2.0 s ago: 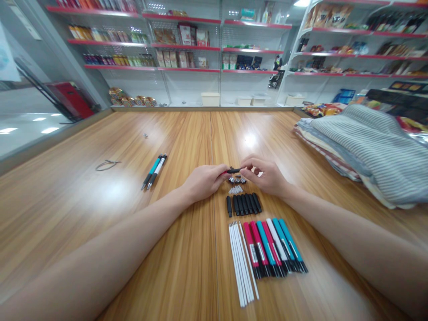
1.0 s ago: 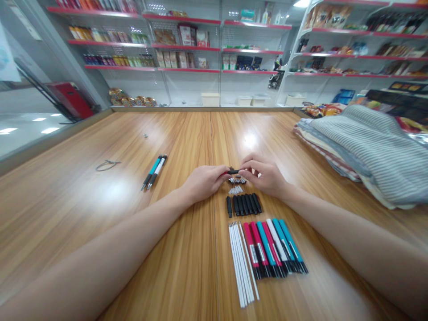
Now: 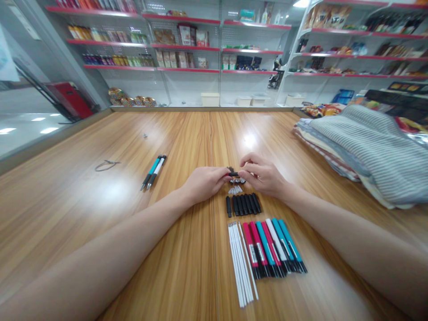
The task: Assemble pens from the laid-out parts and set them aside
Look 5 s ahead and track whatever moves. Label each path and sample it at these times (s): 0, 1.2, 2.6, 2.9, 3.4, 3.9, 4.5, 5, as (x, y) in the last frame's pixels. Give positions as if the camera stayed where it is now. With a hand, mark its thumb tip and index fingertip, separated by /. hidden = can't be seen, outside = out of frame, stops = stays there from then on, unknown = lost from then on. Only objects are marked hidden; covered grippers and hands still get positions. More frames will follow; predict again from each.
red pen with black grip: (226, 174) (227, 175) (227, 175) (228, 175) (233, 166) (230, 164) (220, 156) (221, 158)
left hand: (230, 179)/(226, 180) (227, 178)/(227, 179) (227, 179)/(228, 180) (227, 180)/(229, 180) (216, 159)/(225, 167) (209, 152)/(219, 161) (206, 151)/(210, 154) (207, 152)/(211, 154)

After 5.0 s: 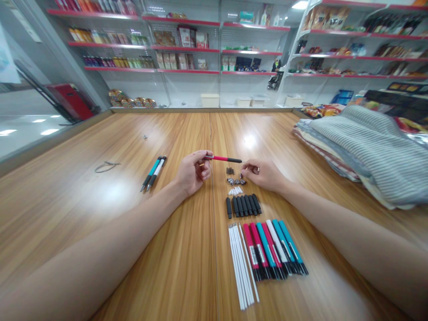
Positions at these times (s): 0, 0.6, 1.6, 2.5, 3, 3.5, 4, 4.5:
silver cone pen tip: (243, 179) (244, 165) (245, 166) (246, 161) (247, 161) (251, 162) (249, 163) (246, 162)
left hand: (207, 153)/(211, 155) (207, 153)/(211, 155) (210, 155)/(214, 157) (211, 155)/(214, 158) (215, 154)/(212, 158) (216, 157)/(210, 154) (216, 156)/(213, 156) (213, 152)/(210, 159)
right hand: (243, 173)/(242, 172) (247, 169)/(247, 166) (246, 167)/(242, 165) (247, 164)/(243, 162) (249, 163)/(251, 168) (252, 162)/(254, 171) (250, 164)/(253, 171) (247, 166)/(245, 166)

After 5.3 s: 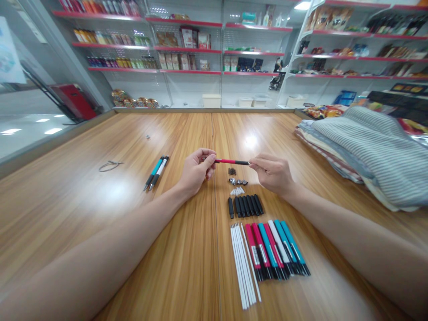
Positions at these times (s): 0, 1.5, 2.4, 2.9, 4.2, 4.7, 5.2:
red pen with black grip: (227, 161) (225, 160) (219, 177) (220, 180) (178, 170) (176, 173) (172, 173)
silver cone pen tip: (250, 163) (248, 166) (223, 202) (222, 207) (172, 190) (167, 192) (162, 189)
left hand: (218, 156)/(215, 157) (214, 153)/(208, 152) (218, 155)/(215, 153) (223, 158)/(219, 156) (190, 155)/(185, 156) (188, 159)/(183, 158) (174, 166)/(169, 169)
right hand: (252, 165)/(249, 167) (251, 168)/(248, 170) (250, 166)/(249, 178) stops

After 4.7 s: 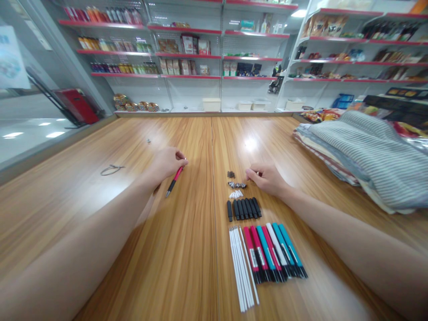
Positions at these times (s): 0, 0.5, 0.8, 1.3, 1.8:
red pen with black grip: (177, 177) (172, 176) (164, 175) stops
left hand: (188, 163)/(184, 161) (175, 170)/(169, 172) (171, 168)/(162, 168) stops

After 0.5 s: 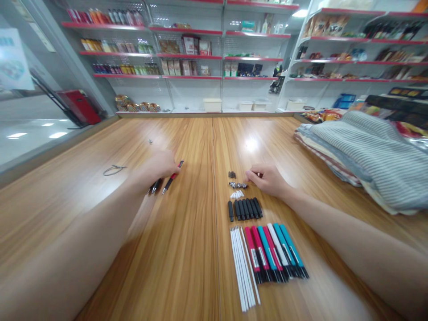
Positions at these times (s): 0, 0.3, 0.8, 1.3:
left hand: (176, 170)/(170, 173) (172, 169)/(163, 169) stops

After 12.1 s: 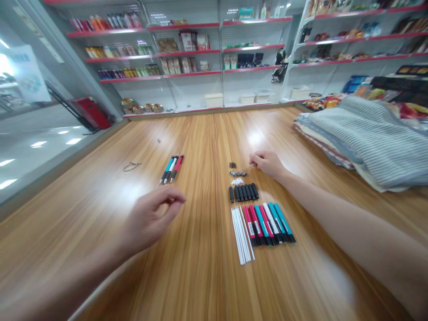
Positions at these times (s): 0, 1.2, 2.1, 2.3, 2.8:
left hand: (192, 194)/(194, 193) (181, 165)/(174, 165) stops

